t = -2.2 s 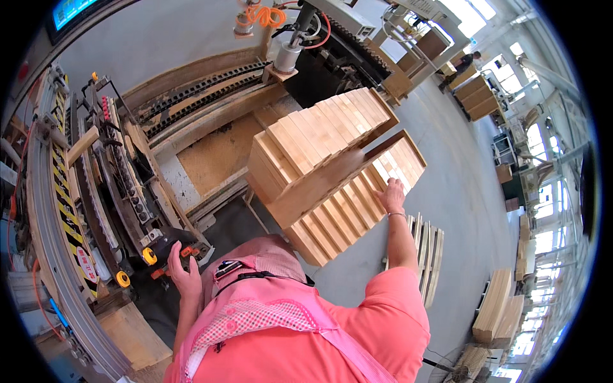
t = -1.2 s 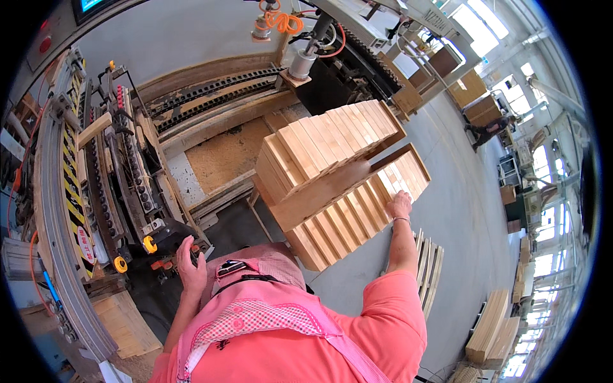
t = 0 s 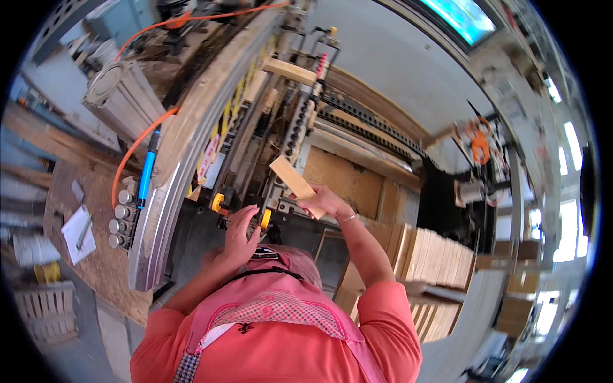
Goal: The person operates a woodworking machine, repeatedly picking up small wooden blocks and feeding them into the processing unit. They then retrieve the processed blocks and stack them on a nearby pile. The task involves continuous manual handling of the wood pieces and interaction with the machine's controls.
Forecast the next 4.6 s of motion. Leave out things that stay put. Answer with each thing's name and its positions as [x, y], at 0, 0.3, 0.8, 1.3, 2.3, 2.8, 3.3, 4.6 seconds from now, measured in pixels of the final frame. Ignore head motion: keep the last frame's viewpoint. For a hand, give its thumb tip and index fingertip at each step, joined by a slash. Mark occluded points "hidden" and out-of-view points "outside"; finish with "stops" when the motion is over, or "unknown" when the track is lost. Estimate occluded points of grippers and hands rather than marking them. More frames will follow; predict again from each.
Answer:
small wooden block: [290, 72] [290, 72] [290, 72] [285, 68] [277, 183] [274, 181] [274, 180] [277, 177]
small wooden block: [297, 186] [294, 158] [291, 91] [283, 73] stops
left hand: [258, 228]/[257, 209] [264, 204]/[257, 186] [283, 157]/[268, 140] [280, 178]/[270, 162] [286, 187]/[274, 175] [283, 186]/[271, 174] [283, 186]/[272, 173] [280, 179]/[273, 167]
right hand: [300, 204]/[296, 196] [300, 177]/[296, 174] [302, 105]/[306, 94] [293, 82]/[298, 74] [291, 85]/[298, 78] [289, 85]/[298, 76] [287, 84]/[300, 77] [285, 81]/[296, 74]

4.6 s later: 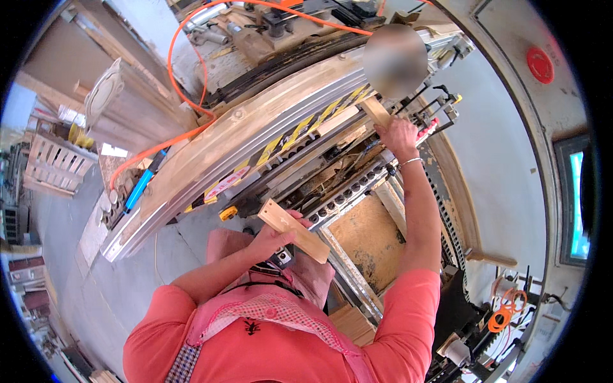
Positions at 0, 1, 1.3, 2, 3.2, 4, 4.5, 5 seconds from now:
small wooden block: [294, 231] [192, 231] [149, 205] [173, 184] hidden hidden hidden hidden
small wooden block: [379, 115] [386, 116] [397, 136] hidden [378, 116] [372, 118] stops
left hand: [295, 235]/[299, 216] [179, 232]/[181, 224] [143, 202]/[141, 198] [174, 190]/[174, 191] [275, 243]/[276, 224] stops
right hand: [376, 128]/[393, 126] [386, 123]/[401, 114] [381, 177]/[395, 166] [376, 300]/[384, 297] [380, 131]/[390, 120] [376, 136]/[386, 131] stops

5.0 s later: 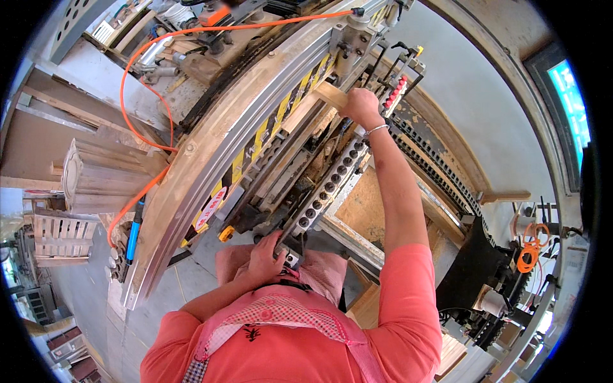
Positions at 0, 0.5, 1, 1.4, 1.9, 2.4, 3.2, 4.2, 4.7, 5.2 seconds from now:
small wooden block: [335, 97] [335, 96] [333, 96] [329, 93] [347, 100] [347, 100] [347, 100] [347, 100] [347, 100] [356, 97]
small wooden block: hidden hidden hidden hidden [332, 373] [326, 358] [332, 334] [321, 218] [341, 102] [349, 105]
left hand: [283, 252]/[279, 232] [284, 253]/[281, 232] [284, 254]/[280, 233] [276, 250]/[271, 229] [277, 237]/[279, 216] [280, 233]/[282, 211] [294, 286]/[302, 267] [260, 198]/[275, 193] [291, 188]/[296, 181] [297, 195]/[300, 184]
right hand: [345, 113]/[352, 104] [344, 111]/[353, 104] [341, 111]/[349, 104] [332, 106]/[337, 95] [341, 265]/[353, 264] [311, 352]/[324, 358] [323, 319]/[353, 326] [320, 232]/[321, 227] [353, 115]/[365, 100] [367, 121]/[375, 112]

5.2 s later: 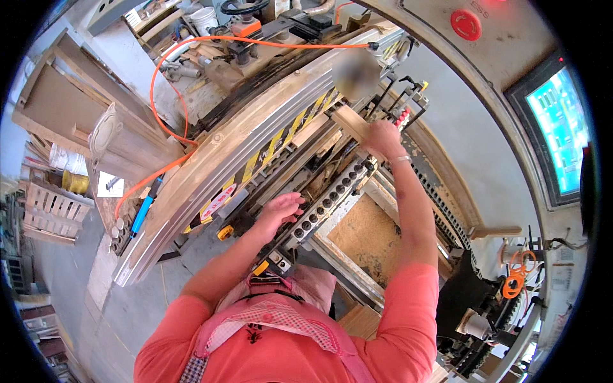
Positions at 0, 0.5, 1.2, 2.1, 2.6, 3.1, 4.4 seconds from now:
small wooden block: [358, 122] [301, 219] [279, 243] [281, 246] [282, 246] [282, 246] [179, 275]
small wooden block: [351, 127] [315, 198] [339, 121] [339, 120] [339, 118] [338, 119] [350, 132]
left hand: [295, 205]/[299, 196] [305, 216]/[305, 207] [287, 237]/[286, 232] [289, 244]/[286, 238] [291, 245]/[287, 238] [292, 247]/[287, 239] [172, 266]/[171, 264]
right hand: [366, 145]/[374, 138] [329, 222]/[337, 210] [345, 139]/[355, 131] [344, 134]/[356, 130] [342, 132]/[354, 129] [342, 133]/[353, 128] [357, 147]/[368, 136]

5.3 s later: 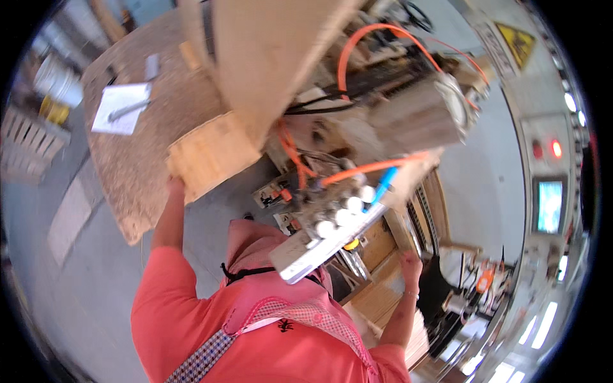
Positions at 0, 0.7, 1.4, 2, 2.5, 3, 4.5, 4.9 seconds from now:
small wooden block: hidden [427, 147] [415, 136] [416, 134] [416, 133] [414, 132] [425, 138] [425, 138]
small wooden block: hidden hidden hidden hidden hidden hidden [347, 346] [332, 347]
left hand: [175, 172]/[176, 168] [218, 221]/[216, 217] [355, 227]/[354, 214] [353, 227]/[353, 215] [352, 228]/[353, 216] [352, 228]/[352, 216] [333, 243]/[347, 231] [331, 238]/[345, 227]
right hand: [401, 257]/[405, 254] [422, 177]/[428, 174] [413, 149]/[420, 146] [416, 147]/[422, 146] [416, 147]/[422, 145] [415, 145]/[421, 143] [354, 333]/[357, 334] [322, 349]/[327, 353]

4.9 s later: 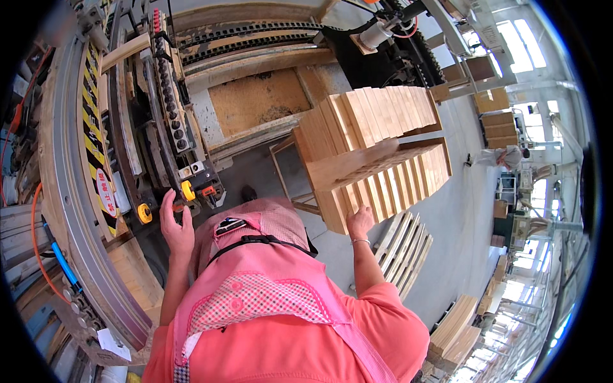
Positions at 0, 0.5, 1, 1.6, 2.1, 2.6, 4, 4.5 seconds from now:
small wooden block: [125, 52] [125, 52] [125, 52] [125, 52] [127, 46] [152, 142] [167, 160] [171, 156]
small wooden block: [353, 203] [352, 202] [273, 94] [121, 55] [125, 53] [155, 124] [121, 58] [122, 56]
left hand: [184, 209]/[173, 192] [184, 216]/[173, 199] [182, 212]/[168, 199] [180, 201]/[164, 195] [171, 169]/[151, 162] [169, 135]/[160, 132] [173, 160]/[168, 154] [180, 155]/[174, 149]
right hand: [353, 212]/[361, 207] [350, 214]/[359, 207] [289, 110]/[291, 91] [138, 50]/[138, 42] [149, 50]/[148, 39] [182, 131]/[181, 115] [135, 62]/[138, 47] [138, 59]/[140, 44]

